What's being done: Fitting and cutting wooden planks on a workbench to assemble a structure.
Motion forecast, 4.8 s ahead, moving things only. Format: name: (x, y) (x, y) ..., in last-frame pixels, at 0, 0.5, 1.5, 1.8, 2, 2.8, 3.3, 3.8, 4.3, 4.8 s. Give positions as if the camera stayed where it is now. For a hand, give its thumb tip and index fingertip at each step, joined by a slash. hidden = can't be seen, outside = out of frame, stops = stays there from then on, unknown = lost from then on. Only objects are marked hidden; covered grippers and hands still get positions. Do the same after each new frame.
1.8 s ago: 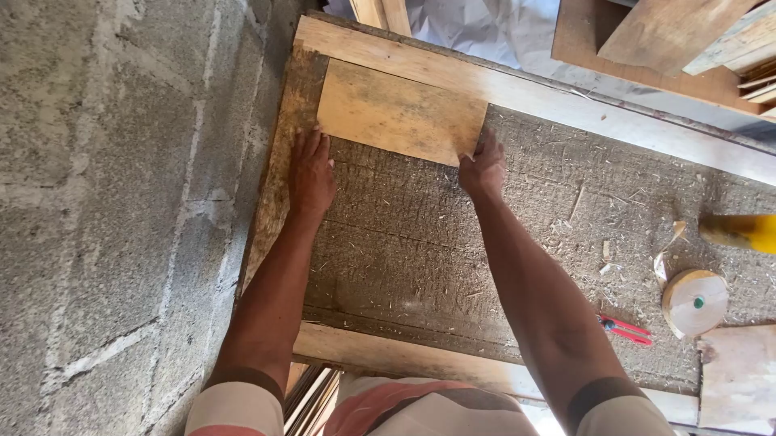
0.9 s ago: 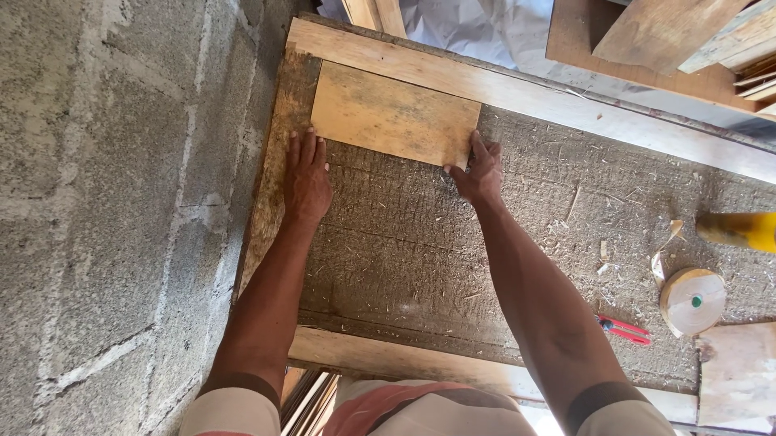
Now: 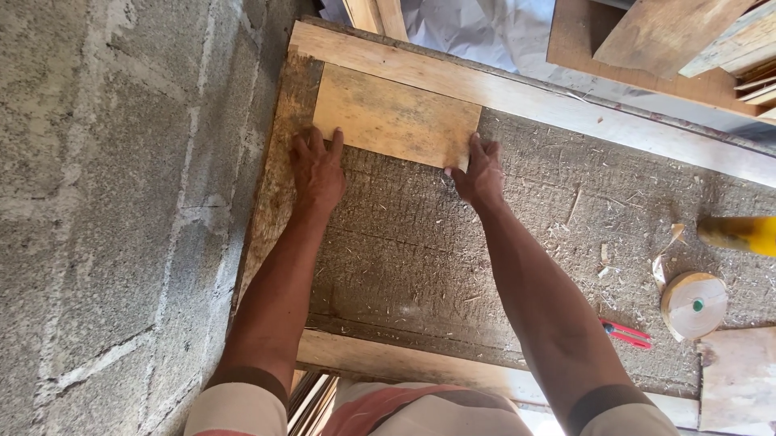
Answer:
left hand: (328, 171)/(335, 128) (378, 171)/(387, 143) (464, 242)/(465, 241) (556, 369)/(551, 357) (584, 389)/(586, 373) (563, 376)/(548, 353) (542, 369)/(535, 334) (542, 377)/(541, 340) (546, 383)/(539, 343) (646, 378)/(615, 349)
right hand: (445, 173)/(475, 133) (445, 170)/(475, 133) (525, 287)/(520, 278) (565, 309)/(562, 297) (577, 322)/(575, 308) (725, 372)/(735, 367) outside outside outside/(773, 393) (660, 395)/(648, 383)

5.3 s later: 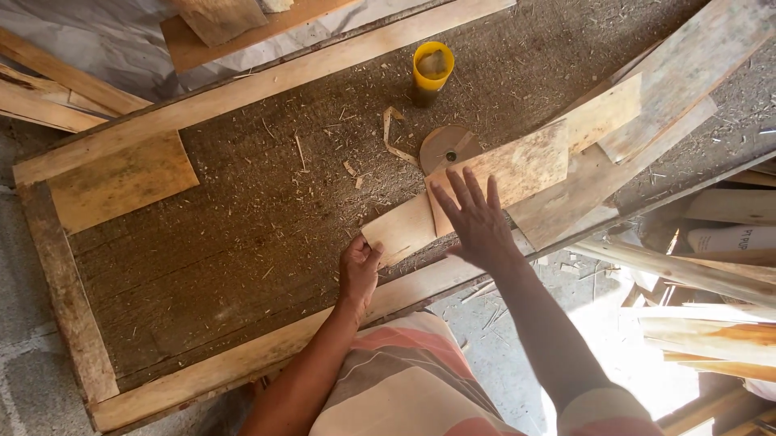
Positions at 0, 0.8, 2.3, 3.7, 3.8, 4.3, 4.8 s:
long pale wood plank: (509, 165) (392, 166) (406, 172) (363, 196) (347, 202) (260, 224) (198, 236)
short brown-stained wood sheet: (500, 176) (530, 196) (553, 187) stops
left hand: (382, 243)/(384, 235) (275, 233)/(277, 231) (276, 265)/(276, 258) (240, 265)/(242, 262) (227, 268)/(229, 267) (170, 303)/(170, 304) (116, 306)/(118, 302)
right hand: (438, 249)/(434, 180) (484, 254)/(459, 198) (447, 169)/(438, 167) (339, 191)/(323, 184) (336, 210)/(315, 178) (331, 229)/(291, 177) (274, 237)/(240, 192)

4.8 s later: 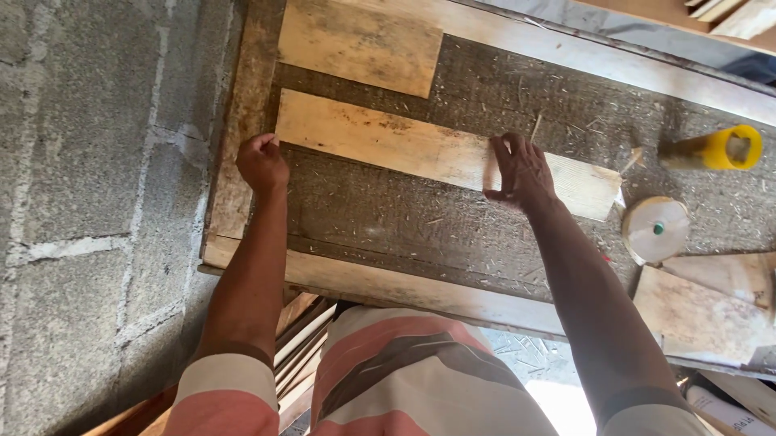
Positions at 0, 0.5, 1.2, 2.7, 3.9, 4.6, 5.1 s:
long pale wood plank: (446, 155) (432, 138) (430, 133) stops
left hand: (267, 138)/(270, 134) (270, 126)/(269, 124) (270, 124)/(269, 122) (273, 123)/(271, 120) (418, 69)/(408, 31) (419, 67)/(406, 22) (403, 64)/(399, 28)
right hand: (485, 199)/(493, 135) (474, 183)/(481, 119) (474, 177)/(479, 113) (476, 175)/(480, 115) (472, 175)/(479, 112) stops

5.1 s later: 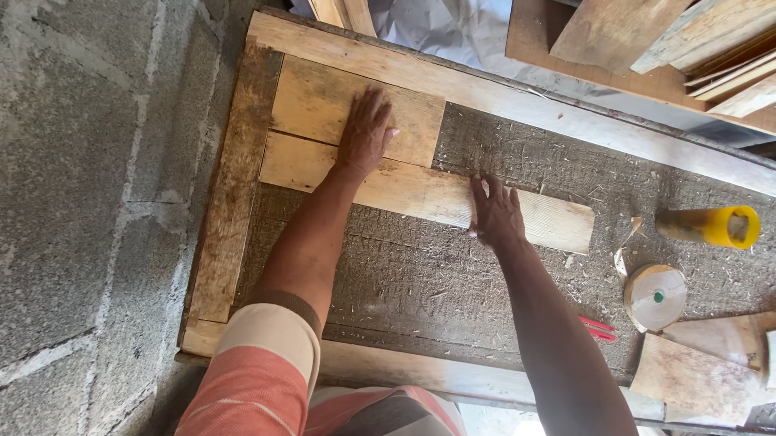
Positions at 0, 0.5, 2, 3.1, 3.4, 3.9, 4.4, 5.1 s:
red utility knife: (594, 328) (594, 328) (585, 332) (673, 350) (650, 342) (614, 329) (633, 344) (648, 373)
strip of brown paper tape: (626, 242) (626, 242) (645, 232) (608, 289) (580, 296) (599, 317) (627, 319) (652, 320)
left hand: (395, 129)/(390, 96) (385, 176)/(380, 149) (617, 246)/(611, 245) (599, 285)/(602, 286) (578, 297)/(589, 287) (597, 319)/(610, 307) (625, 304)/(625, 304) (653, 300)/(651, 296)
right hand: (467, 236)/(473, 174) (477, 233)/(476, 190) (586, 335)/(577, 319) (649, 356)/(665, 341) (639, 357)/(639, 330) (609, 347)/(604, 319) (636, 325)/(626, 324) (633, 324)/(632, 318)

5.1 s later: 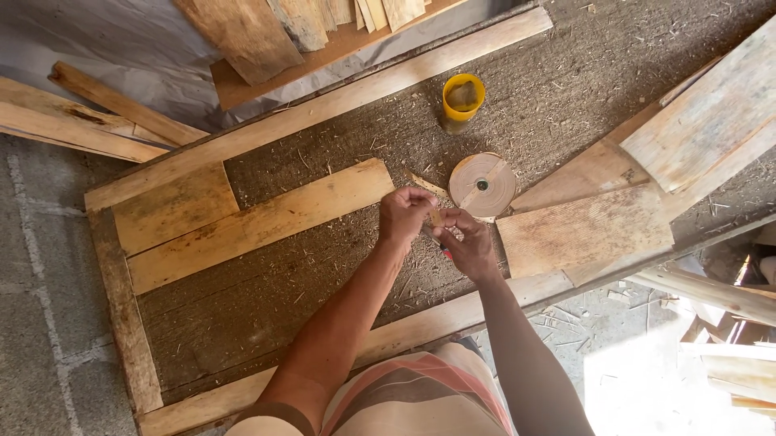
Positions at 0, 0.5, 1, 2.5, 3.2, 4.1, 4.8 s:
short brown-stained wood sheet: (583, 231) (583, 231) (583, 231) (583, 231) (583, 231) (582, 238) (453, 245)
strip of brown paper tape: (435, 218) (435, 219) (444, 229) (437, 261) (423, 245) (415, 139) (415, 139)
left hand: (434, 200)/(431, 198) (426, 196)/(422, 195) (427, 216)/(427, 214) (425, 210)/(431, 212) (395, 237)/(398, 232) (410, 177)/(383, 148) (392, 274)/(391, 265)
right hand: (435, 229)/(431, 224) (452, 247)/(442, 246) (437, 246)/(433, 221) (456, 235)/(433, 232) (448, 249)/(447, 245) (558, 283)/(539, 214) (429, 291)/(410, 227)

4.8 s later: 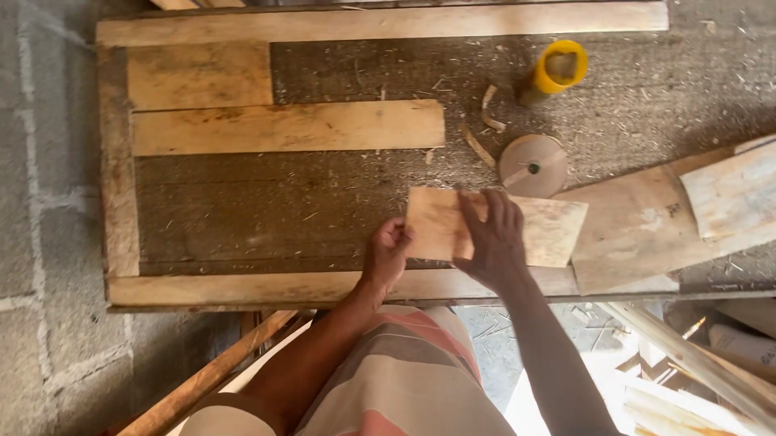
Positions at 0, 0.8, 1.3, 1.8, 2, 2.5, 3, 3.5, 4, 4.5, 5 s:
short brown-stained wood sheet: (495, 226) (215, 205) (169, 185) (171, 181) (168, 181) (158, 184) (151, 185) (158, 184) (156, 190) (46, 193) (103, 199)
left hand: (414, 233)/(414, 222) (191, 211)/(187, 210) (154, 193)/(155, 189) (159, 193)/(159, 188) (158, 198)/(156, 190) (161, 214)/(154, 200) (159, 216)/(126, 202) (162, 217)/(141, 204) (157, 213)/(139, 206) (80, 178)/(80, 177) (140, 155)/(130, 138)
right hand: (456, 263)/(464, 194) (333, 193)/(337, 182) (296, 181)/(299, 169) (298, 178)/(296, 167) (298, 178)/(295, 167) (295, 181)/(293, 169) (296, 185)/(289, 172) (296, 185)/(294, 169) (302, 185)/(290, 177) (291, 185)/(289, 176) (223, 162)/(222, 160)

